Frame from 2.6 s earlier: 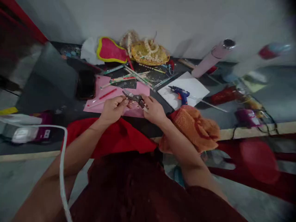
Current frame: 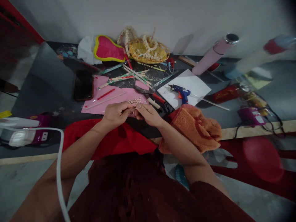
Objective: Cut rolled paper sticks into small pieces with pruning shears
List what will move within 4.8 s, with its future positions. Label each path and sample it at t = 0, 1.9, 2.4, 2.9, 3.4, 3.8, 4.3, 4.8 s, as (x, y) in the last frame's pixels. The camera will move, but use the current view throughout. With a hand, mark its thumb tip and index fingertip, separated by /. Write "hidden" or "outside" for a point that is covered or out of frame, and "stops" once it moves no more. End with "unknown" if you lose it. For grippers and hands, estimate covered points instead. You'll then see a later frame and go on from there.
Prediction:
pruning shears: (151, 94) (155, 83) (136, 96) (135, 97) (135, 97) (135, 97) stops
rolled paper stick: (132, 109) (119, 94) (119, 93) (118, 95) (118, 96) (118, 97) (118, 97) (120, 99)
left hand: (133, 109)/(135, 110) (121, 95)/(122, 94) (120, 93)/(121, 93) (123, 96)/(124, 97) (123, 97)/(124, 100) (123, 97)/(124, 102) (123, 97)/(124, 103) (125, 100)/(126, 104)
right hand: (138, 105)/(136, 116) (151, 100)/(148, 88) (143, 107)/(137, 98) (140, 107)/(136, 98) (139, 107)/(136, 99) (139, 108)/(137, 101) (138, 108)/(138, 100) (139, 107)/(138, 94)

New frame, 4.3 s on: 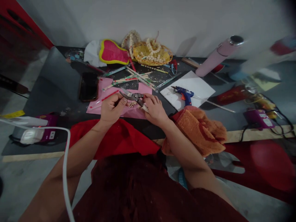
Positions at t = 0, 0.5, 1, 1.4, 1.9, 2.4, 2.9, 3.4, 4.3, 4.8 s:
left hand: (128, 98)/(128, 104) (129, 101)/(130, 105) (130, 101)/(132, 104) (129, 101)/(132, 104) (130, 101)/(132, 102) (129, 101)/(132, 104) (130, 101)/(131, 104) (129, 100)/(131, 107) (130, 103)/(129, 111) (132, 105)/(132, 110)
right hand: (142, 109)/(141, 101) (143, 108)/(141, 95) (145, 108)/(143, 93) (143, 108)/(142, 95) (144, 108)/(143, 94) (143, 107)/(142, 96) (145, 107)/(143, 93) (143, 107)/(142, 96) (146, 109)/(142, 93) (145, 109)/(141, 95)

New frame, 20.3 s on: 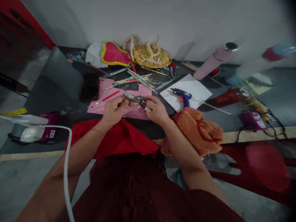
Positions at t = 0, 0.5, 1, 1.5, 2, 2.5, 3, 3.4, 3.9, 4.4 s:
right hand: (144, 107)/(142, 106) (145, 110)/(141, 101) (142, 110)/(140, 101) (141, 110)/(142, 100) (141, 109)/(141, 95) (141, 110)/(140, 97) (144, 109)/(142, 93) (142, 109)/(141, 93) (142, 109)/(140, 97) (143, 110)/(141, 93)

